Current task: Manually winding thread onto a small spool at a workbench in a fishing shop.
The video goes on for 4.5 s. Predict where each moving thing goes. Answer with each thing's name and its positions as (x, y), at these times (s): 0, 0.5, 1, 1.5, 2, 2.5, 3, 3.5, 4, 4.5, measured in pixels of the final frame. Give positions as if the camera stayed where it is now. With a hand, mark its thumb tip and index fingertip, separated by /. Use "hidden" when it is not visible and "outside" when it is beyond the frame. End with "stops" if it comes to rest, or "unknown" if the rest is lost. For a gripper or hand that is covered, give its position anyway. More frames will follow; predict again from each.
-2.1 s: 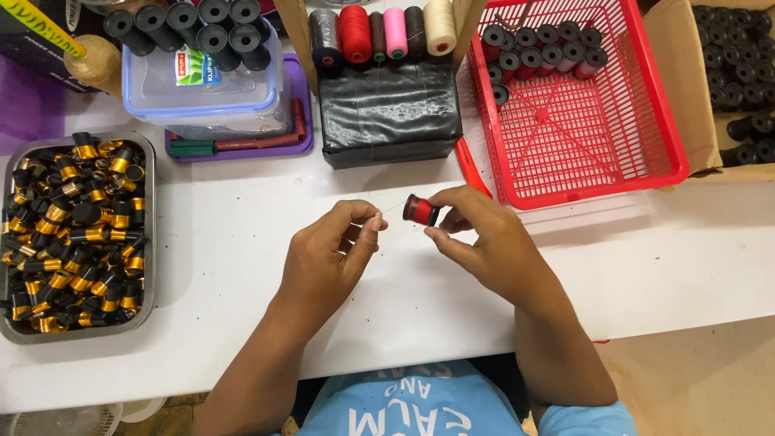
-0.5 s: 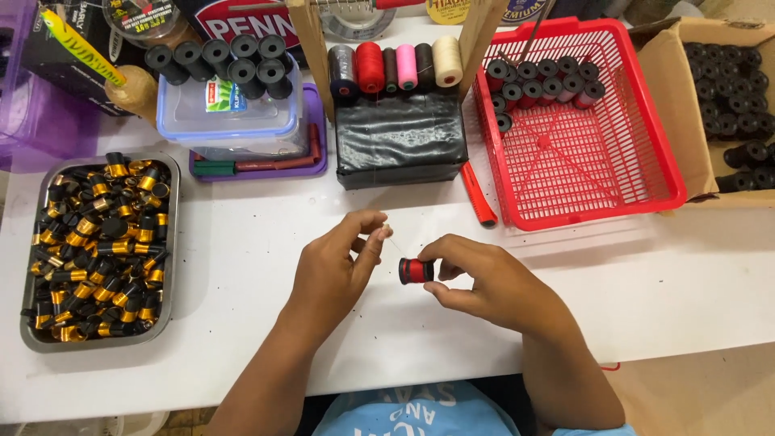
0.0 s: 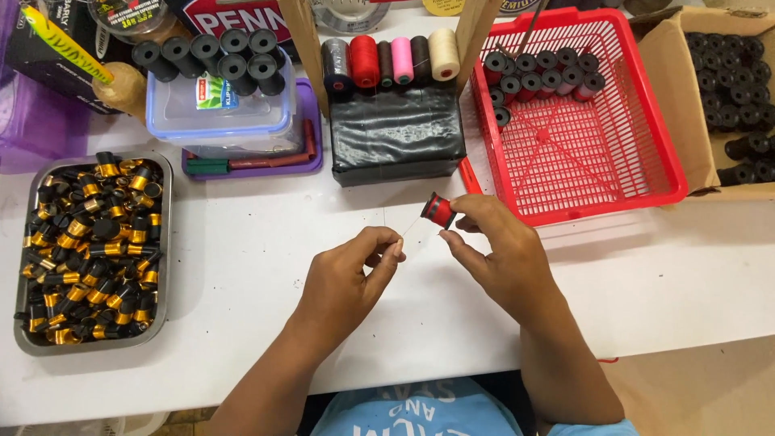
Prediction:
small black spool wound with red thread: (438, 212) (446, 208) (447, 214) (438, 241) (419, 264) (442, 213) (452, 206) (443, 231) (420, 295) (442, 213)
left hand: (398, 249)/(400, 246) (403, 246)/(404, 243) (404, 249)/(407, 221) (398, 240)/(400, 205) (376, 231)/(377, 219) (393, 248)/(394, 245) (398, 245)/(400, 243) (397, 244)/(402, 236) (371, 225)/(369, 200) (388, 248)/(392, 247)
right hand: (447, 234)/(450, 208) (451, 226)/(457, 199) (454, 240)/(467, 206) (455, 257)/(452, 222) (434, 283)/(422, 254) (452, 237)/(457, 209) (458, 230)/(469, 204) (458, 254)/(460, 220) (439, 303)/(424, 278) (451, 236)/(455, 208)

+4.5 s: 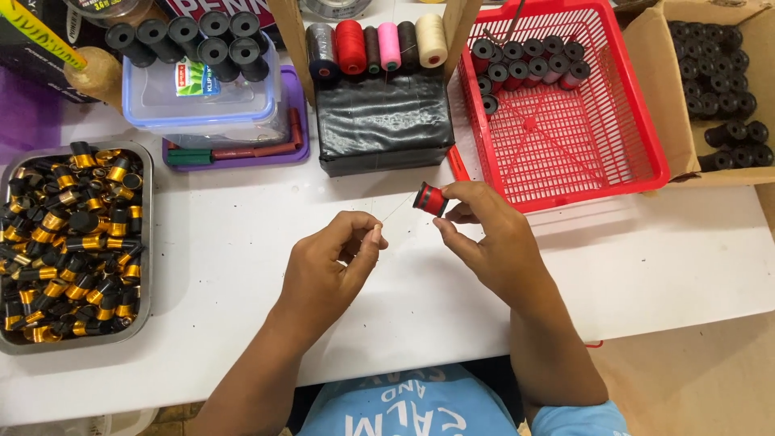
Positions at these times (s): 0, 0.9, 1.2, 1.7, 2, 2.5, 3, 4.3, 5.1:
small black spool wound with red thread: (431, 200) (439, 190) (435, 201) (428, 228) (409, 297) (419, 224) (428, 203) (438, 189) (426, 229)
left hand: (377, 236)/(381, 235) (383, 236)/(388, 235) (386, 235)/(391, 231) (386, 232)/(389, 210) (375, 223)/(371, 193) (373, 230)/(377, 229) (382, 237)/(384, 238) (391, 236)/(391, 235) (387, 234)/(393, 210)
right hand: (440, 223)/(444, 195) (446, 213)/(455, 188) (442, 225)/(453, 195) (445, 247)/(442, 213) (427, 304)/(411, 280) (431, 246)/(424, 214) (436, 227)/(439, 197) (442, 212)/(453, 181) (444, 238)/(435, 214)

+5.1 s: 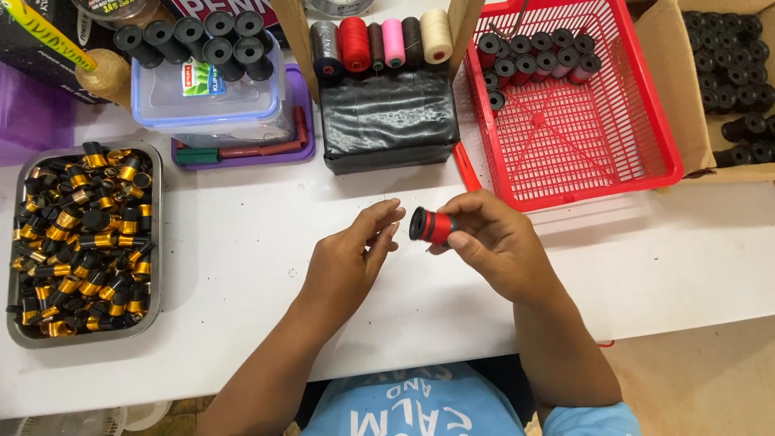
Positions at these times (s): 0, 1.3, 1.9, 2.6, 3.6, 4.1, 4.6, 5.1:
small black spool wound with red thread: (431, 226) (439, 193) (444, 187) (439, 200) (422, 216) (439, 192) (446, 186) (445, 184)
left hand: (392, 231)/(398, 207) (391, 234)/(389, 233) (390, 230)/(388, 229) (394, 231)/(394, 228) (372, 229)/(374, 222) (385, 234)/(387, 231) (380, 229)/(384, 226) (388, 229)/(391, 226)
right hand: (449, 237)/(440, 212) (442, 215)/(454, 188) (450, 210)/(461, 183) (449, 224)/(458, 192) (431, 238)/(429, 207) (443, 214)/(453, 188) (453, 206)/(458, 180) (450, 205)/(460, 180)

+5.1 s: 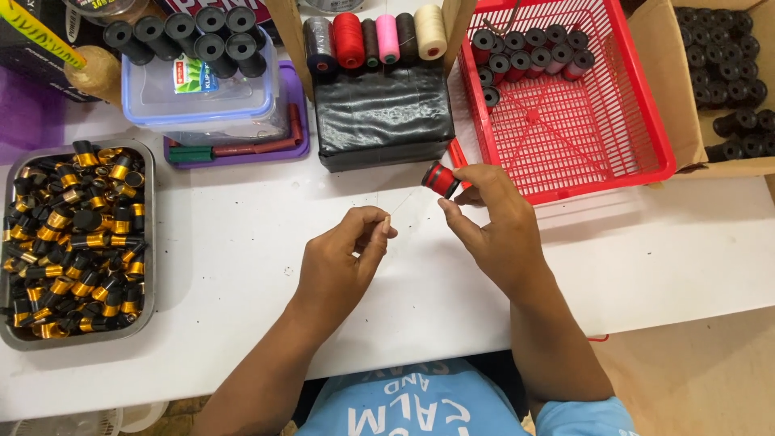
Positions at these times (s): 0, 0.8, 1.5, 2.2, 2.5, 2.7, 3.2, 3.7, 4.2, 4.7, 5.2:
small black spool wound with red thread: (441, 180) (437, 187) (431, 195) (408, 265) (405, 224) (417, 203) (421, 210) (412, 215) (405, 220) (387, 203) (384, 209)
left hand: (383, 227)/(387, 223) (393, 229)/(394, 224) (394, 230)/(395, 218) (377, 219)/(380, 194) (367, 222)/(371, 216) (378, 229)/(380, 229) (394, 239)/(394, 209) (399, 242)/(396, 201) (396, 237)/(396, 201) (380, 225)/(375, 187) (375, 228)/(372, 191)
right hand: (445, 201)/(456, 176) (444, 207)/(450, 178) (443, 211)/(447, 182) (426, 274)/(417, 245) (414, 244)/(410, 216) (423, 225)/(427, 198) (433, 230)/(435, 199) (425, 238)/(424, 205) (421, 239)/(422, 192) outside/(417, 425) (481, 391)/(473, 396)

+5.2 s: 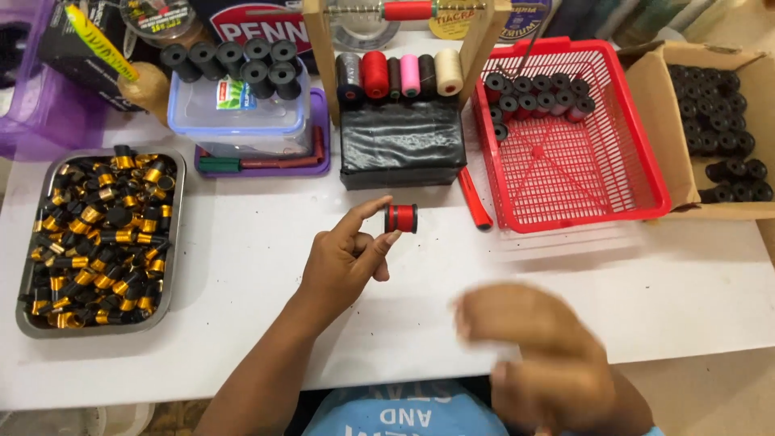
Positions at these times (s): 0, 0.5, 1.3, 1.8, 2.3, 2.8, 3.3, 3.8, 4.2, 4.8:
small black spool wound with red thread: (401, 218) (424, 241) (439, 225) stops
left hand: (392, 235)/(391, 202) (415, 256)/(422, 232) (425, 269)/(426, 225) (428, 271)/(429, 225) (427, 270)/(426, 223) (430, 275)/(433, 225) (432, 279)/(433, 225) (428, 274)/(429, 219) (430, 282)/(431, 225) (433, 284)/(432, 224)
right hand: (491, 380)/(483, 384) (422, 252)/(412, 230) (436, 233)/(432, 216) (442, 230)/(435, 218) (434, 237)/(429, 212) (433, 236)/(434, 206) (453, 236)/(432, 206) (432, 236)/(432, 204) (429, 237)/(433, 208) (434, 240)/(431, 199)

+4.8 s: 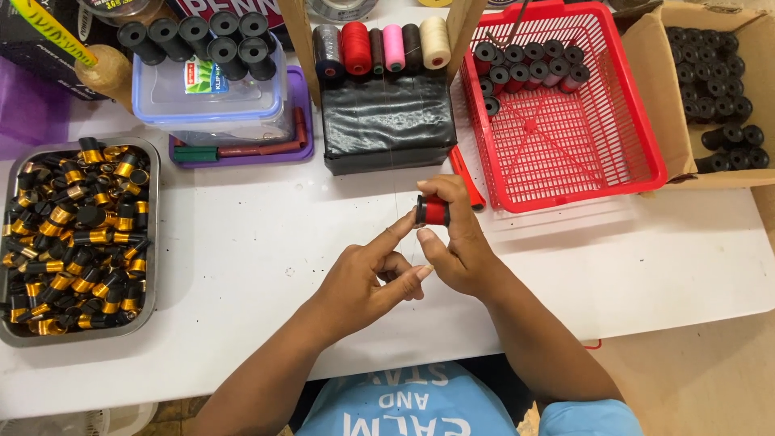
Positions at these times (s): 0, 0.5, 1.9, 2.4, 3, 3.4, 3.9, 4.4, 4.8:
small black spool wound with red thread: (432, 212) (427, 201) (422, 198) (423, 200) (440, 180) (438, 183) (432, 203) (400, 257) (416, 198)
left hand: (424, 276)/(422, 213) (420, 267)/(416, 205) (418, 263)/(412, 201) (418, 262)/(411, 199) (409, 248)/(397, 189) (401, 239)/(404, 217) (394, 229)/(396, 200) (353, 199)/(344, 170) (378, 225)/(377, 223)
right hand: (425, 230)/(420, 187) (441, 216)/(425, 170) (427, 217)/(421, 175) (415, 218)/(418, 182) (445, 201)/(448, 165) (445, 203)/(449, 170) (443, 221)/(443, 187) (412, 269)/(402, 241) (420, 219)/(423, 189)

